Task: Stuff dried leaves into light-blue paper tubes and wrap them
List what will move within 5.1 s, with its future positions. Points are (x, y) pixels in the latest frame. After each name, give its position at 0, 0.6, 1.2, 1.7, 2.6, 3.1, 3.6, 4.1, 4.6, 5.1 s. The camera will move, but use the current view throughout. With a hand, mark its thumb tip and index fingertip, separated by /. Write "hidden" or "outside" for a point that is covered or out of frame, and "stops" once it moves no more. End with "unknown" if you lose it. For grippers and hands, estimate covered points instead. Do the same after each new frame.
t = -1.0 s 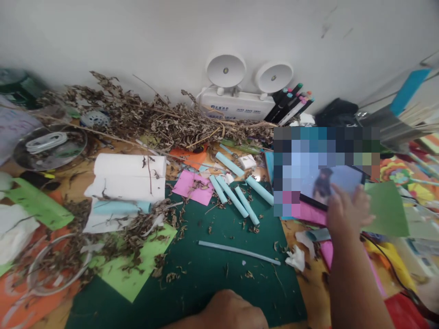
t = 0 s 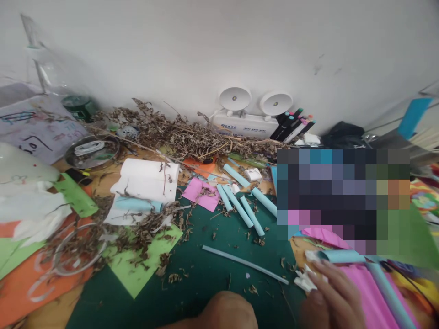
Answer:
right hand: (299, 290)/(302, 276) (279, 279)/(270, 272) (276, 271)/(269, 260) (278, 270)/(269, 258) (327, 223)/(344, 219) (333, 225)/(350, 222) (332, 225)/(356, 221) (334, 209)/(345, 203) (333, 204)/(334, 197) (331, 204)/(336, 197)

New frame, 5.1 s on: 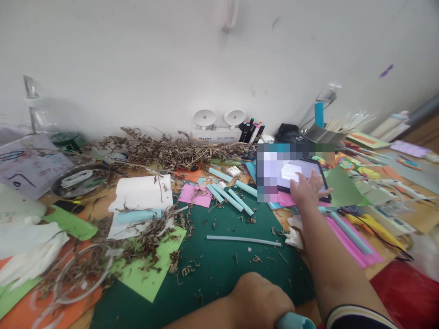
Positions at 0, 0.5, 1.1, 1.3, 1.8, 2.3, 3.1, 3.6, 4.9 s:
light-blue paper tube: (296, 323) (295, 324) (295, 323) (294, 323) (294, 322) (294, 322) (291, 319) (291, 319) (289, 314)
left hand: outside/(283, 315) outside/(284, 315) outside/(283, 315) outside/(282, 314) outside/(281, 315) outside/(283, 314) outside/(281, 311) outside/(283, 313) (296, 327)/(281, 309)
right hand: (293, 179)/(296, 174) (293, 180)/(296, 171) (293, 178)/(298, 170) (296, 178)/(297, 173) (296, 181)/(296, 175) (296, 183)/(296, 172) (292, 177)/(295, 171) (304, 183)/(302, 175) (295, 179)/(295, 174)

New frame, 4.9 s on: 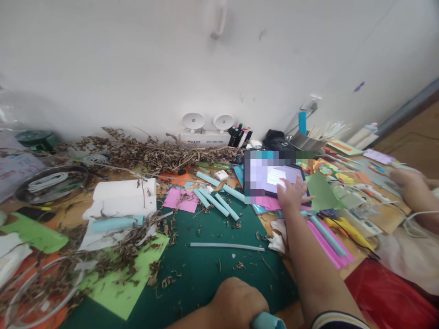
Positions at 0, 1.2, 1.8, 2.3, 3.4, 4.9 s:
light-blue paper tube: (268, 323) (267, 316) (263, 308) (152, 257) (153, 265) (183, 303)
left hand: outside/(261, 317) outside/(260, 315) (279, 319)/(262, 306) (160, 272)/(163, 247) (154, 286)/(156, 267) (177, 303)/(189, 291)
right hand: (280, 184)/(280, 179) (291, 190)/(288, 186) (313, 241)/(304, 220) (148, 282)/(134, 258) (136, 302)/(136, 273) (166, 242)/(158, 227)

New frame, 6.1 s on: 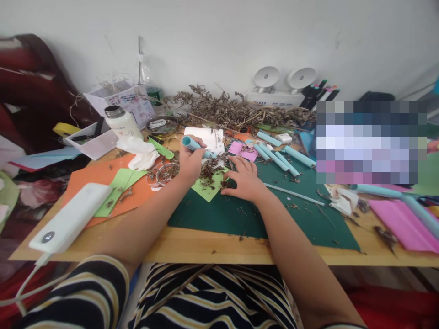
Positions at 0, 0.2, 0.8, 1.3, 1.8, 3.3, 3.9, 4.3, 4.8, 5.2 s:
light-blue paper tube: (196, 147) (206, 156) (220, 171) (223, 171) (220, 166) (221, 168) (225, 166) (226, 170) (224, 168) (235, 176)
pinch of dried leaves: (227, 181) (227, 181) (237, 168) (236, 164) (231, 164) (235, 166) (237, 163) (236, 165) (233, 164) (251, 164)
left hand: (204, 150)/(198, 146) (217, 158)/(212, 156) (232, 174)/(231, 166) (231, 172)/(235, 160) (229, 165)/(229, 164) (239, 163)/(230, 166) (239, 168)/(237, 165) (236, 168)/(236, 168) (231, 168)/(227, 171) (252, 183)/(240, 182)
right hand: (222, 193)/(226, 182) (224, 191)/(228, 184) (232, 170)/(229, 168) (237, 162)/(239, 164) (234, 164)/(231, 164) (233, 171)/(232, 164) (242, 163)/(240, 165) (240, 162)/(234, 164) (233, 168)/(228, 166) (254, 163)/(246, 163)

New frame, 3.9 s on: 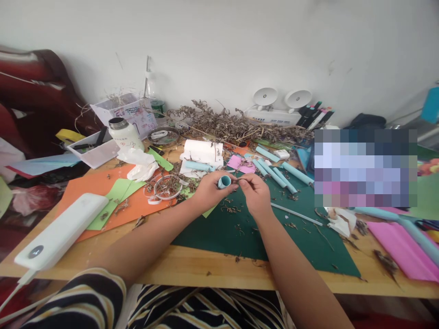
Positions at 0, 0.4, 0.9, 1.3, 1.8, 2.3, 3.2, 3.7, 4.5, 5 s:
light-blue paper tube: (224, 183) (224, 186) (223, 184) (233, 193) (229, 196) (230, 200) (232, 196) (210, 180) (208, 177) (214, 177)
pinch of dried leaves: (235, 180) (235, 182) (231, 181) (249, 184) hidden hidden hidden hidden hidden hidden
left hand: (237, 186)/(235, 182) (235, 185)/(234, 185) (229, 184)/(225, 187) (249, 202)/(238, 199) (242, 199)/(244, 197) (241, 204)/(240, 202) (247, 204)/(240, 204) (198, 154)/(209, 173) (199, 158)/(208, 173) (216, 160)/(218, 171)
right hand: (240, 180)/(238, 182) (238, 179)/(232, 181) (231, 185)/(227, 182) (252, 183)/(245, 182) (236, 190)/(226, 189) (237, 194)/(234, 196) (252, 187)/(244, 196) (231, 196)/(230, 193) (231, 194)/(232, 196) (244, 188)/(244, 191)

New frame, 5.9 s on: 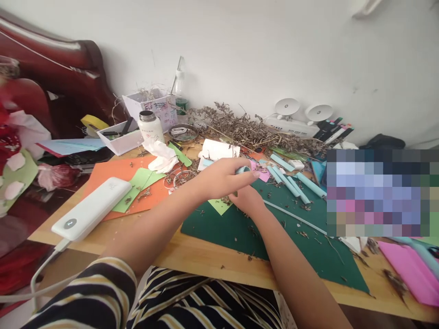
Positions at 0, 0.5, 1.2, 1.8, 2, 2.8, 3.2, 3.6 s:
light-blue paper tube: (242, 170) (211, 186) (219, 186) (222, 190) (222, 189) (220, 196) (224, 190) (219, 187)
small clump of dried leaves: (226, 190) (226, 191) (236, 191) (237, 193) (233, 191) (238, 196) (240, 198) (234, 189)
left hand: (257, 174)/(245, 183) (214, 194)/(211, 185) (227, 191)/(226, 186) (235, 198)/(231, 195) (236, 195)/(232, 193) (238, 192)/(233, 185) (237, 194)/(229, 191) (234, 189)/(226, 188)
right hand: (229, 192)/(228, 188) (225, 198)/(223, 189) (231, 194)/(228, 189) (233, 198)/(231, 187) (233, 201)/(230, 192) (243, 198)/(235, 195) (241, 196)/(236, 201) (239, 199)/(233, 191)

